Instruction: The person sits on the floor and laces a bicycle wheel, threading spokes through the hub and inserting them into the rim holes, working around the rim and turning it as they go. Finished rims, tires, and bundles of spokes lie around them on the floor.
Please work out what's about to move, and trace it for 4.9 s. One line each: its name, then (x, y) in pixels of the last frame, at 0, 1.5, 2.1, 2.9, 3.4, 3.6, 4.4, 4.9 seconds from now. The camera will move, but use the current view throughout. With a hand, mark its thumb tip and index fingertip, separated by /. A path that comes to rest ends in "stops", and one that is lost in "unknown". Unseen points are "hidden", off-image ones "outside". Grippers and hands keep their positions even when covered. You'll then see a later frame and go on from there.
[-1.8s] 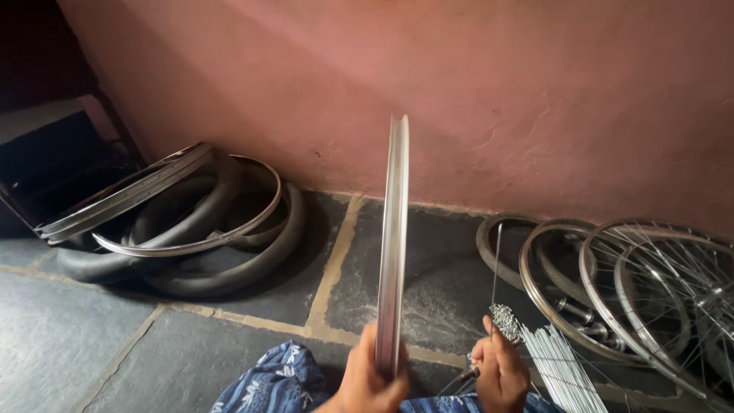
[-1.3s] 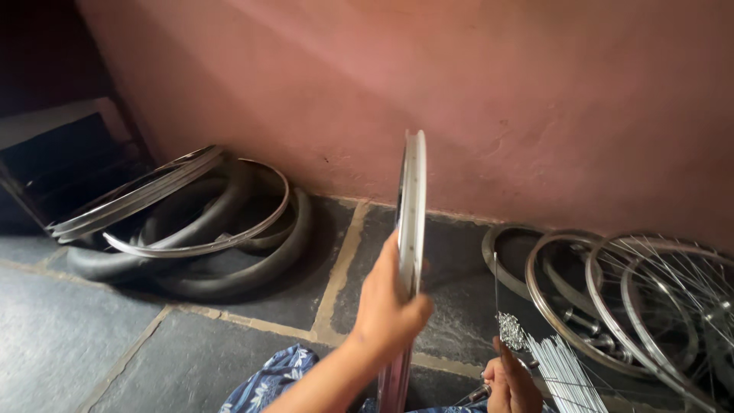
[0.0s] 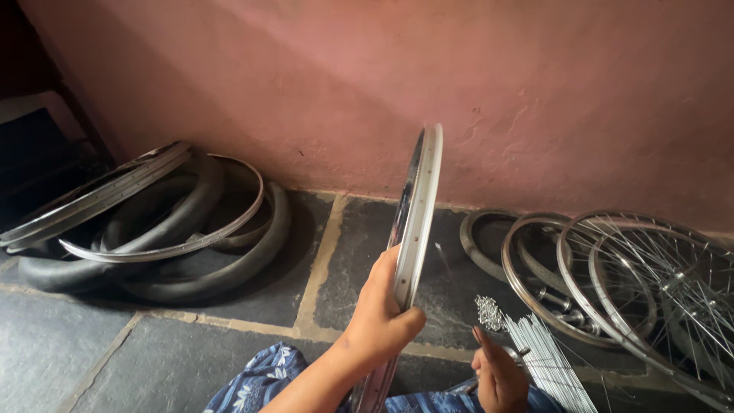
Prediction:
silver bicycle rim: (411, 264) (385, 295) (391, 244) (428, 198) (415, 233) (414, 246) (427, 279) (430, 288)
metal wheel hub with spokes: (502, 361) hidden (383, 321) (439, 245) (421, 312) (421, 336) hidden hidden
left hand: (414, 309)/(409, 241) (400, 313)/(405, 249) (390, 248)/(388, 193) (435, 204)/(431, 170) (430, 262)/(427, 217) (431, 281)/(427, 235) (445, 328)/(437, 260) (443, 343)/(435, 264)
right hand: (484, 353)/(480, 329) (417, 321)/(412, 302) (525, 301)/(522, 287) (498, 276)/(495, 281) (508, 290)/(508, 287) (495, 270)/(499, 271) (447, 216)/(444, 206) (454, 221)/(449, 213)

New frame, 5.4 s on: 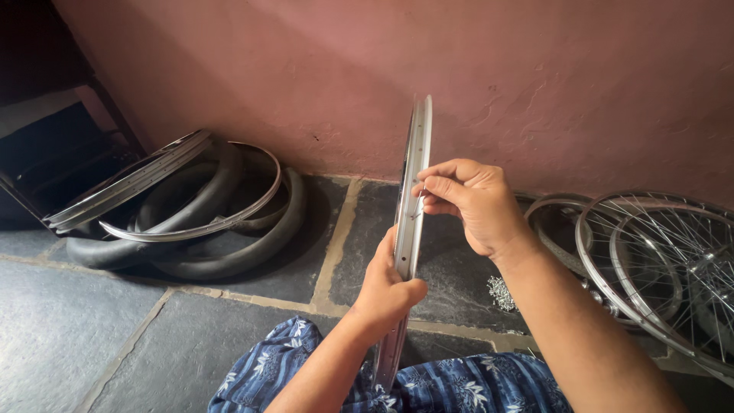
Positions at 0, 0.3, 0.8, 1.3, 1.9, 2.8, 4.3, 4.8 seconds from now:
silver bicycle rim: (407, 243) (408, 241) (407, 242) (409, 238) (418, 233) (433, 226) (390, 218) (382, 213)
small spoke nipple: (420, 192) (418, 192) (419, 191) (418, 192) (433, 184) (442, 190) hidden hidden
left hand: (418, 284)/(413, 220) (419, 284)/(414, 222) (419, 283)/(414, 220) (420, 281)/(414, 216) (428, 275)/(423, 216) (442, 274)/(435, 217) (391, 166)/(400, 127) (395, 154)/(393, 117)
right hand: (432, 179)/(423, 177) (430, 182)/(421, 179) (431, 181)/(420, 178) (425, 181)/(417, 177) (437, 186)/(432, 171) (441, 189)/(445, 181) (424, 272)/(418, 252) (377, 290)/(372, 279)

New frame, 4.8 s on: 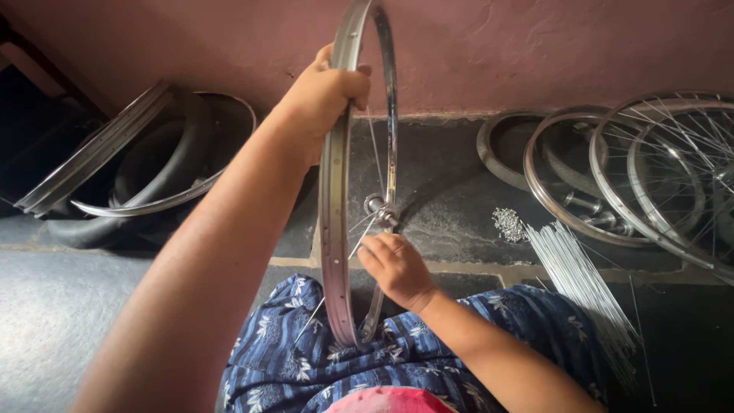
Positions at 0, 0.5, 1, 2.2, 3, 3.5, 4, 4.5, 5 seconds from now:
silver bicycle rim: (358, 172) (363, 173) (393, 159) (347, 197) (335, 240) (343, 228) (350, 230) (321, 237) (298, 249)
metal wheel hub with spokes: (382, 212) (392, 194) (417, 179) (371, 229) (372, 212) (399, 220) (394, 237) (383, 241) (356, 282)
small spoke nipple: hidden hidden hidden hidden hidden (333, 83) (350, 95) (306, 103) (279, 112)
left hand: (363, 97)/(357, 44) (374, 95)/(372, 51) (413, 82)/(402, 39) (353, 121)/(340, 70) (366, 290)/(327, 230) (368, 304)/(347, 302) (368, 322)/(346, 319) (351, 327)/(327, 315) (325, 342)/(311, 307)
right hand: (366, 255)/(358, 245) (414, 195)/(409, 184) (407, 193)/(408, 189) (326, 272)/(325, 265) (382, 236)/(373, 227) (393, 236)/(384, 233) (383, 242)/(371, 248) (377, 253)/(367, 251) (340, 291)/(323, 288)

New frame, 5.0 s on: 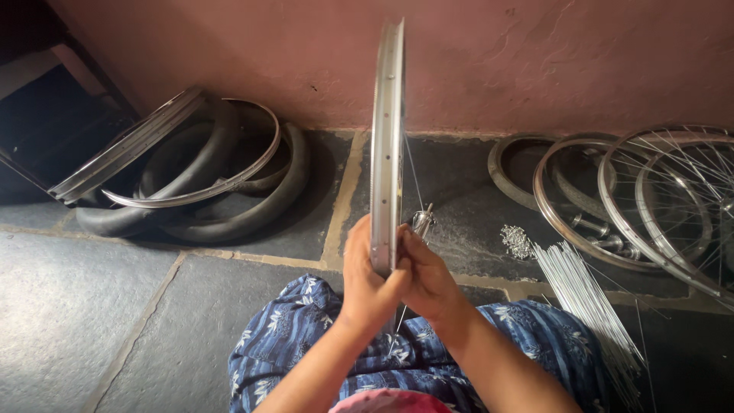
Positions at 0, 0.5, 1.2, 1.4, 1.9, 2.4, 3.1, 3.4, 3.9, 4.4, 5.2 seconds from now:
silver bicycle rim: (387, 186) (383, 167) (427, 111) (436, 111) (437, 104) (447, 131) (456, 130) (454, 131) (456, 139) stops
metal wheel hub with spokes: (421, 225) (425, 218) (475, 148) (481, 148) (477, 130) hidden hidden hidden (480, 177) hidden hidden
small spoke nipple: (390, 77) hidden hidden hidden hidden outside outside outside (462, 9) stops
small spoke nipple: hidden hidden hidden hidden hidden hidden (459, 129) (455, 147) (449, 170) (458, 155) (455, 166)
left hand: (402, 261)/(394, 230) (388, 258)/(388, 245) (429, 180)/(432, 164) (436, 183)/(437, 166) (441, 174)/(446, 156) (470, 177)/(462, 161) (482, 172)/(467, 155) (482, 178)/(467, 158) (482, 191)/(473, 177) (480, 190)/(468, 172) (482, 200)/(469, 179)
right hand: (406, 232)/(394, 228) (504, 234)/(502, 228) (520, 217)/(520, 220) (526, 204)/(527, 212) (515, 174)/(511, 169) (481, 141)/(485, 124) (479, 147)/(469, 122) (478, 150)/(469, 128) (458, 172)/(493, 112) (458, 165)/(483, 107) (455, 178)/(496, 121)

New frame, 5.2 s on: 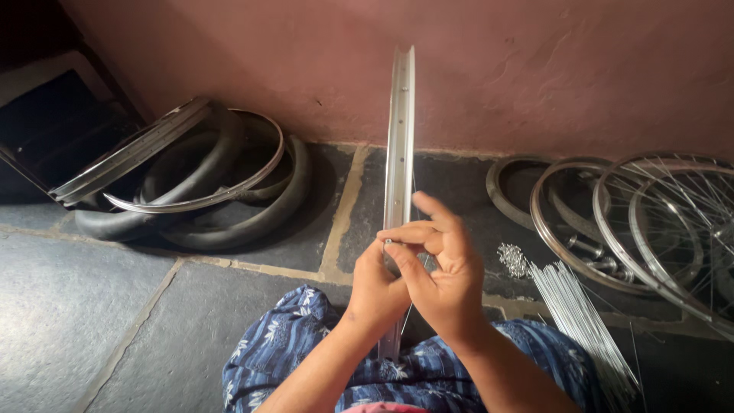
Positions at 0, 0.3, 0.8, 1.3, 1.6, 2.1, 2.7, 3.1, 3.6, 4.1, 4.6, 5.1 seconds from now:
silver bicycle rim: (398, 204) (390, 193) (388, 186) (396, 181) (400, 181) (404, 174) (398, 158) (409, 192) (397, 207) (397, 199) (404, 187) (395, 161)
metal wheel hub with spokes: hidden (415, 233) (411, 223) (416, 222) (427, 222) (427, 214) (417, 165) (418, 199) (402, 207) (410, 214) (423, 199) (435, 173)
small spoke nipple: (388, 241) (377, 210) (362, 168) (360, 171) (375, 192) (391, 151) (413, 95) (427, 61) (409, 80) (407, 71) hidden hidden
left hand: (423, 264)/(413, 241) (409, 254)/(405, 238) (390, 214)/(392, 204) (393, 215)/(394, 204) (408, 228)/(406, 220) (408, 201)/(407, 190) (400, 236)/(396, 216) (417, 259)/(413, 220) (415, 285)/(400, 262) (414, 268)/(399, 259) (408, 282)/(408, 241) (402, 253)/(399, 225)
right hand: (390, 250)/(423, 203) (415, 250)/(456, 209) (394, 289)/(389, 267) (411, 237)/(418, 238) (417, 229)/(427, 241) (433, 228)/(435, 228) (429, 255)/(424, 256) (435, 282)/(433, 285) (409, 237)/(396, 240) (410, 236)/(394, 236) (425, 254)/(424, 251) (547, 268)/(549, 269)

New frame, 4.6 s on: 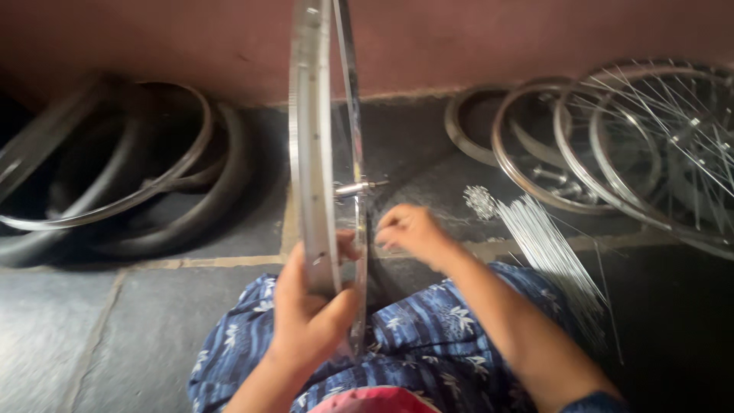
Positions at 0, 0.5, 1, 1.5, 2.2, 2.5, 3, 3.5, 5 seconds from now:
silver bicycle rim: (328, 178) (315, 143) (311, 139) (331, 130) (322, 181) (317, 184) (310, 186) stops
metal wheel hub with spokes: (353, 188) (368, 148) (369, 143) (362, 132) (305, 201) (300, 211) (288, 214) (291, 216) (320, 206)
small spoke nipple: hidden hidden hidden hidden (300, 6) (280, 9) (274, 9) (268, 14) (280, 18)
small spoke nipple: hidden hidden (505, 203) (474, 215) (298, 278) (291, 279) (282, 287) (280, 306) (286, 307)
left hand: (352, 290)/(344, 242) (341, 255)/(332, 224) (348, 255)/(331, 233) (360, 244)/(350, 196) (347, 288)/(332, 232) (345, 291)/(334, 239) (340, 296)/(322, 236) (346, 294)/(328, 244) (359, 298)/(341, 267)
right hand: (381, 233)/(379, 229) (512, 212)/(515, 212) (503, 200)/(506, 193) (497, 190)/(497, 194) (321, 284)/(302, 275) (306, 278)/(286, 270) (293, 286)/(273, 276) (272, 317)/(273, 294) (292, 304)/(313, 291)

